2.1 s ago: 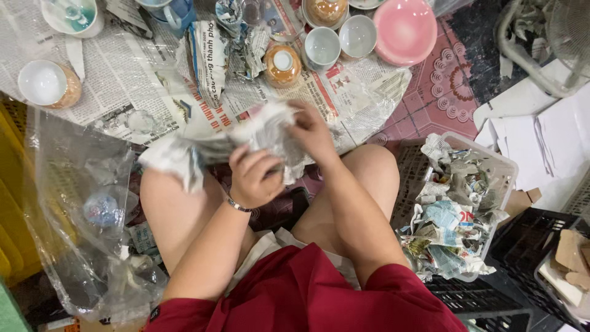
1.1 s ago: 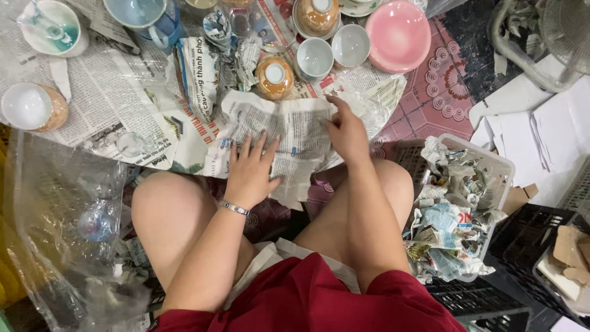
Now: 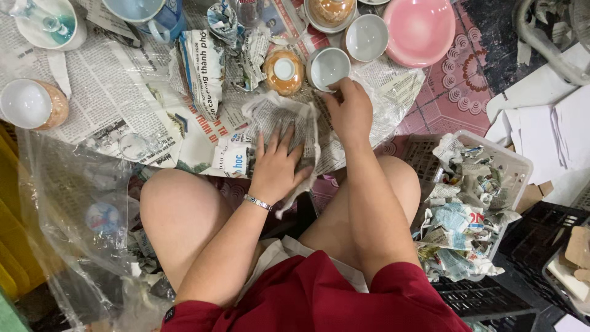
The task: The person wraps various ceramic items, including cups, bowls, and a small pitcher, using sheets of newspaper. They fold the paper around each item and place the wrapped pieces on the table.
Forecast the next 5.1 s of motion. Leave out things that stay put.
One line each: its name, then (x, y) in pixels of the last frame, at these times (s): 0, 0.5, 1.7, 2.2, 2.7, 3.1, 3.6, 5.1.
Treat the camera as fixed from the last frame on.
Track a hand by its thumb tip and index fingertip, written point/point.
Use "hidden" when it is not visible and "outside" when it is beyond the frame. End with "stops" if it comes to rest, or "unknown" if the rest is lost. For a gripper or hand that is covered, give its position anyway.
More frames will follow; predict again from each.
newspaper sheet: (272, 140) (272, 141) (250, 143) (256, 135) (267, 146) (250, 147) (250, 144) (238, 137)
small white ceramic cup: (328, 70) (332, 78) (279, 131) (269, 147) (264, 154) (262, 152) hidden (262, 147)
left hand: (310, 170)/(302, 143) (308, 171)/(309, 137) (274, 159)/(252, 137) (277, 169)/(257, 133) (276, 177)/(247, 137) (273, 178)/(246, 136) (267, 172)/(235, 128) (253, 177)/(243, 139)
right hand: (322, 93)/(334, 89) (329, 103)/(338, 97) (291, 153)/(296, 142) (313, 143)/(333, 113) (324, 143)/(326, 119) (307, 145)/(296, 130) (278, 177)/(271, 160) (281, 176)/(270, 163)

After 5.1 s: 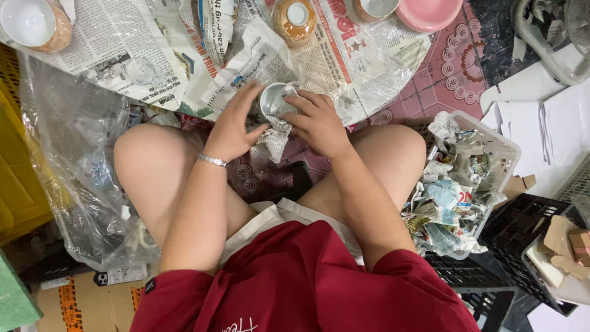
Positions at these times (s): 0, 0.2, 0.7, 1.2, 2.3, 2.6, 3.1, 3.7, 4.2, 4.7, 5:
newspaper sheet: (256, 85) (255, 84) (255, 82) (257, 80) (260, 93) (259, 96) (279, 106) (284, 127) (290, 181) (285, 150) (287, 142)
small white ceramic cup: (277, 101) (277, 101) (277, 99) hidden (293, 107) (288, 111) hidden hidden hidden hidden hidden
left hand: (267, 128)/(262, 85) (250, 152)/(252, 111) (273, 132)/(275, 119) (271, 118)/(261, 91) (231, 109)/(216, 114) (239, 113)/(243, 113) (274, 134)/(267, 107) (282, 142)/(275, 117) (268, 154)/(277, 146) (257, 118)/(268, 121) (256, 115)/(267, 115)
right hand: (294, 132)/(284, 117) (295, 128)/(285, 117) (293, 130)/(288, 116) (289, 132)/(289, 110) (289, 134)/(293, 124) (287, 141)/(290, 131) (286, 141)/(288, 125) (293, 147)/(284, 128) (307, 189)/(301, 182) (313, 141)/(314, 125) (315, 128)/(321, 102)

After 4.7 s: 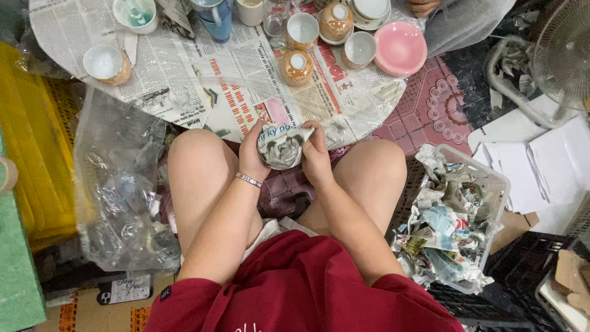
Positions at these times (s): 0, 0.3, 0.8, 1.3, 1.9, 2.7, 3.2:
newspaper sheet: (281, 146) (282, 138) (270, 139) (279, 141) (288, 146) (294, 146) (293, 150)
left hand: (258, 120)/(267, 122) (257, 116)/(265, 117) (251, 118)/(262, 115) (263, 120)/(266, 131) (275, 123)/(284, 123) (292, 140)/(292, 121) (289, 143)/(295, 125)
right hand: (304, 136)/(304, 125) (305, 126)/(308, 106) (288, 134)/(284, 115) (296, 123)/(284, 119) (300, 128)/(293, 129) (309, 126)/(293, 124) (312, 131)/(294, 128)

